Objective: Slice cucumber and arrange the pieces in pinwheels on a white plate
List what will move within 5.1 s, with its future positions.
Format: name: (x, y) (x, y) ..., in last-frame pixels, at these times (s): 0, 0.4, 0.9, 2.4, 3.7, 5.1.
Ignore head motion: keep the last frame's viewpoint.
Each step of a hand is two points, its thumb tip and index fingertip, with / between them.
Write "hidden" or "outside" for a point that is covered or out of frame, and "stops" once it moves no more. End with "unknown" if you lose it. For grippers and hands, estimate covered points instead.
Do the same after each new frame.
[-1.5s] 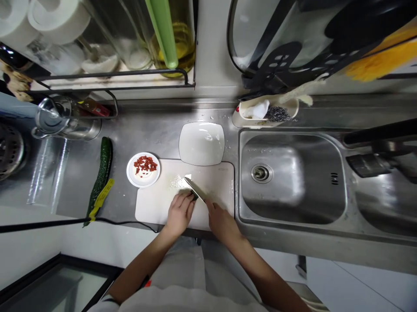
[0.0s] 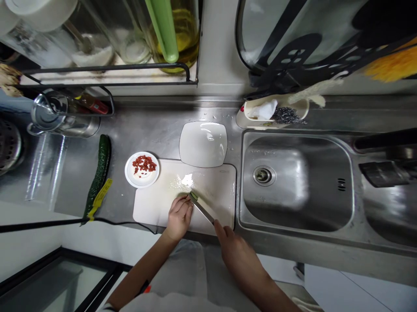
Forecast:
kitchen knife: (203, 211) (203, 210) (202, 207) (195, 196) (204, 212) (198, 200)
right hand: (229, 239)/(215, 222) (227, 237)/(214, 224) (225, 234)/(213, 225) (213, 217)/(206, 215) (228, 239)/(216, 228) (217, 222)/(209, 219)

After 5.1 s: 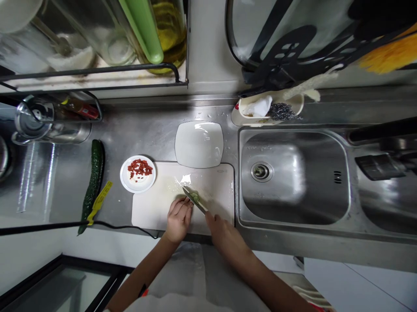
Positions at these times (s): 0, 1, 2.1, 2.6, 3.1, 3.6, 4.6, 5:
kitchen knife: (197, 202) (201, 205) (201, 209) (199, 207) (197, 204) (194, 199) (204, 213) (203, 212)
right hand: (217, 223)/(209, 220) (223, 232)/(212, 223) (225, 235)/(213, 228) (222, 231)/(212, 226) (217, 224)/(209, 223) (212, 219)/(205, 215) (227, 240)/(215, 231) (227, 239)/(216, 232)

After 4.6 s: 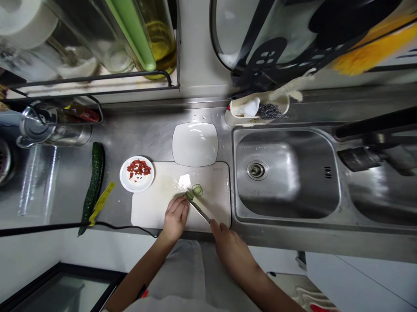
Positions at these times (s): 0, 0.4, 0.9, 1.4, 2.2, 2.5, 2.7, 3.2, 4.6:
kitchen knife: (201, 210) (200, 208) (198, 207) (196, 203) (191, 196) (194, 195) (198, 197) (198, 206) (195, 207)
right hand: (223, 234)/(212, 226) (223, 233)/(212, 228) (220, 228)/(211, 225) (216, 225)/(208, 221) (210, 216)/(203, 214) (214, 217)/(205, 212) (219, 218)/(210, 213) (219, 231)/(210, 222) (215, 231)/(206, 227)

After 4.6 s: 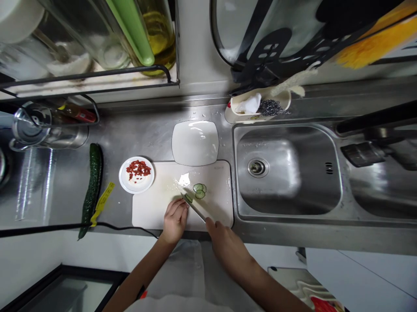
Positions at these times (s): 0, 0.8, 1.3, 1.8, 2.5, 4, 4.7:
kitchen knife: (197, 207) (192, 201) (194, 202) (196, 203) (199, 213) (190, 199) (199, 192)
right hand: (218, 231)/(209, 227) (212, 222)/(204, 219) unknown

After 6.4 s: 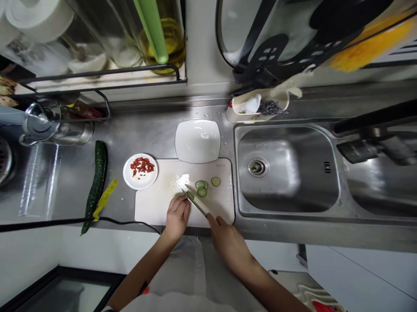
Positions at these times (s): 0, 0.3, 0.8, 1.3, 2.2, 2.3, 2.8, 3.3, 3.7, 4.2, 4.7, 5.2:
kitchen knife: (198, 204) (199, 207) (199, 207) (198, 205) (196, 200) (195, 199) (192, 196) (192, 194) (198, 200) (201, 210) stops
right hand: (216, 227)/(209, 216) (221, 233)/(210, 219) (222, 232)/(210, 220) (221, 228)/(210, 223) (214, 221)/(208, 220) (213, 221)/(207, 219) (210, 215)/(204, 214) (209, 212)/(202, 210) (218, 223)/(210, 218) (222, 233)/(213, 228) stops

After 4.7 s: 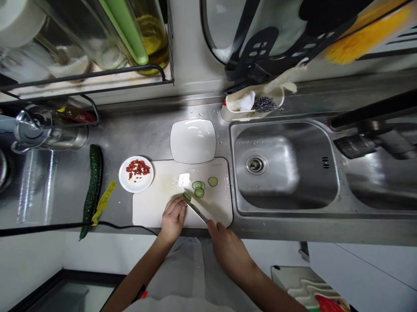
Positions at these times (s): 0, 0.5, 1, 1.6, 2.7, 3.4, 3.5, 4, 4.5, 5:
kitchen knife: (198, 211) (197, 210) (196, 207) (194, 204) (189, 196) (194, 203) (195, 205) (211, 205) (213, 209) (213, 211)
cut cucumber piece: (182, 200) (182, 199) (182, 199) (182, 200) (181, 202) (151, 200) (146, 201) (137, 214) stops
left hand: (183, 206)/(188, 202) (184, 206)/(188, 202) (184, 206)/(189, 202) (184, 206)/(188, 202) (186, 208)/(189, 201) (152, 205)/(151, 192) (148, 205)/(147, 192) (148, 206)/(146, 193) (190, 205)/(191, 200) (188, 199)/(189, 198)
right hand: (221, 234)/(211, 229) (219, 232)/(210, 228) (218, 229)/(208, 226) (211, 223)/(206, 222) (207, 216)/(200, 212) (210, 225)/(206, 220) (212, 226)/(209, 223) (227, 227)/(224, 227) (228, 231)/(224, 229) (228, 233)/(224, 229)

